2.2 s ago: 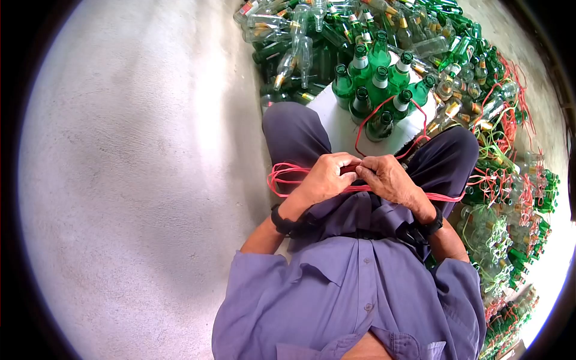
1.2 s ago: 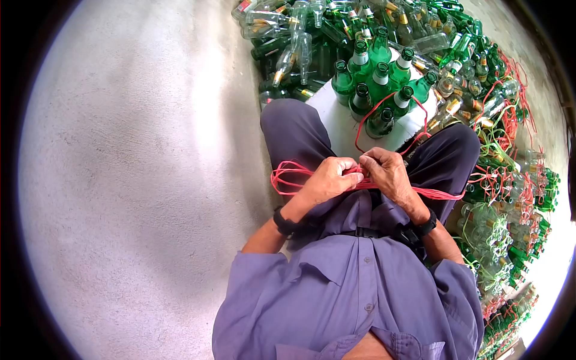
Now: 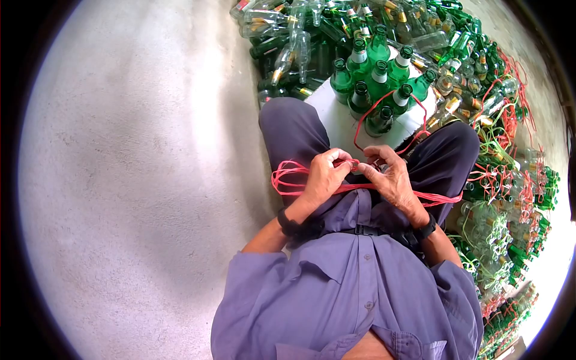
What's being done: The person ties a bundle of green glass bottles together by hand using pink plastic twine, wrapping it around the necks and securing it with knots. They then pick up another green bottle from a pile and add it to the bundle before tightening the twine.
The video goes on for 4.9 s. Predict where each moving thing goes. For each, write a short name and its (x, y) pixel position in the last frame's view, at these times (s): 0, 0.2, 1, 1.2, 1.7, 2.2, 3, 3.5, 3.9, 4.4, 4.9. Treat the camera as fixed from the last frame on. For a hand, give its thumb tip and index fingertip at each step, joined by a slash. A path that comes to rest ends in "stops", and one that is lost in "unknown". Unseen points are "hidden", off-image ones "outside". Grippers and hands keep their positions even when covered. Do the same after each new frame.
left hand: (349, 160)/(350, 159) (354, 160)/(354, 160) (353, 163)/(355, 164) (353, 163)/(356, 165) (353, 160)/(357, 160) (363, 162)/(365, 163) (366, 168)/(369, 164) (366, 165)/(371, 164) (369, 165)/(374, 165) (369, 171)/(374, 169) (367, 160)/(368, 157)
right hand: (364, 162)/(369, 148) (360, 166)/(361, 160) (363, 168)/(366, 161) (364, 169)/(370, 164) (360, 172)/(358, 168) (378, 166)/(374, 170) (389, 168)/(394, 176) (413, 163)/(411, 172) (402, 186)/(398, 156) (381, 177)/(392, 180) (395, 172)/(401, 186)

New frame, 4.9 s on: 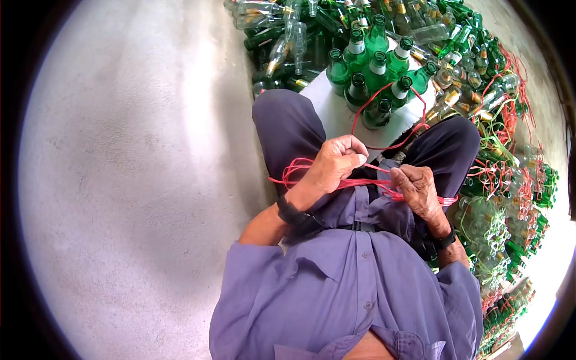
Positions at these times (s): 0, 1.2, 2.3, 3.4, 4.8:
long pink plastic twine: (363, 182) (359, 187) (348, 184) (346, 196) (356, 181)
left hand: (364, 155)/(365, 152) (360, 145)/(362, 146) (287, 114)/(298, 86) (336, 130)/(353, 124) (310, 120)/(323, 112)
right hand: (393, 168)/(400, 183) (393, 167)/(393, 180) (391, 176)/(389, 175) (371, 149)/(373, 131) (417, 134)/(410, 116)

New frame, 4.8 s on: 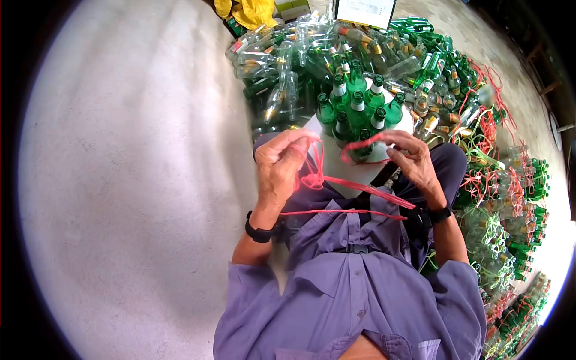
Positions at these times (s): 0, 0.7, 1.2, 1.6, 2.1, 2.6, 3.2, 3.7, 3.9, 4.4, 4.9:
long pink plastic twine: (342, 183) (347, 177) (348, 161) (350, 108) (353, 49) (330, 85) (333, 54) (323, 88) (312, 118) (319, 133) (318, 133)
left hand: (305, 140)/(313, 134) (327, 109)/(333, 105) (319, 67)/(322, 66) (253, 63)/(258, 63) (265, 60)/(267, 60) (266, 81)/(266, 85) (238, 57)/(241, 60) (279, 93)/(281, 96) (297, 123)/(298, 126) (318, 139)/(320, 138) (316, 139)/(318, 140)
right hand: (391, 150)/(382, 136) (489, 144)/(497, 139) (384, 196)/(385, 187) (432, 150)/(429, 161) (439, 63)/(436, 68) (406, 80)/(405, 88) (417, 62)/(415, 70) (391, 88)/(392, 93) (391, 104)/(391, 101) (397, 107)/(402, 113) (398, 132)/(402, 137)

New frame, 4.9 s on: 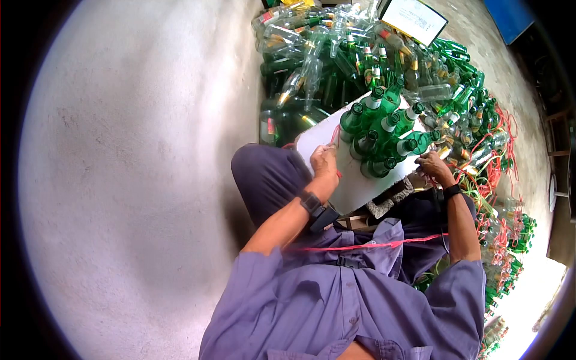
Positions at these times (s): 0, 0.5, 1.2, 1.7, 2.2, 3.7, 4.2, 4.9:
long pink plastic twine: (335, 137) (336, 143) (348, 155) (354, 167) (358, 175) (384, 179) (365, 182) (368, 189)
left hand: (333, 145)/(334, 146) (342, 154)/(343, 160) (355, 174)/(358, 175) (360, 186)/(363, 181) (366, 202)/(365, 197) (358, 153)/(359, 154) (351, 159)/(354, 160) (369, 177)/(371, 179)
right hand: (415, 159)/(417, 165) (412, 188)/(411, 186) (387, 194)/(387, 197) (374, 179)/(368, 187) (368, 179)/(360, 183) (366, 177)/(368, 179) (371, 183)/(373, 186) (383, 187)/(384, 186)

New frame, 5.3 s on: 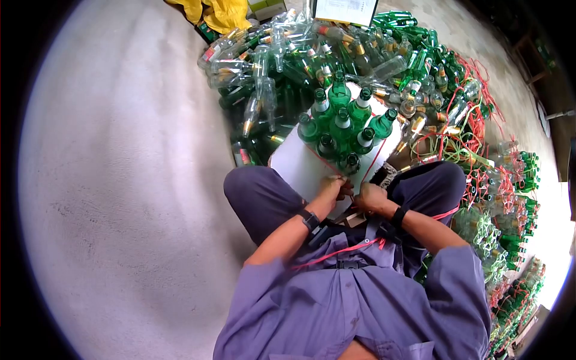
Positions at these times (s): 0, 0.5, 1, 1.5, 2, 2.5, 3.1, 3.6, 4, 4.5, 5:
long pink plastic twine: (351, 187) (351, 189) (354, 186) (350, 183) (342, 177) (347, 180) (346, 181) (344, 180) (346, 180) (344, 182) (345, 185)
right hand: (356, 194)/(364, 192) (354, 210)/(358, 209) (341, 216)/(345, 213) (356, 193)/(360, 191) (348, 183)/(346, 183) (350, 180)/(348, 184) (356, 190)/(347, 185) (357, 194)/(348, 186) (355, 189)/(350, 185) (347, 187)/(348, 186) (348, 189)/(346, 187)

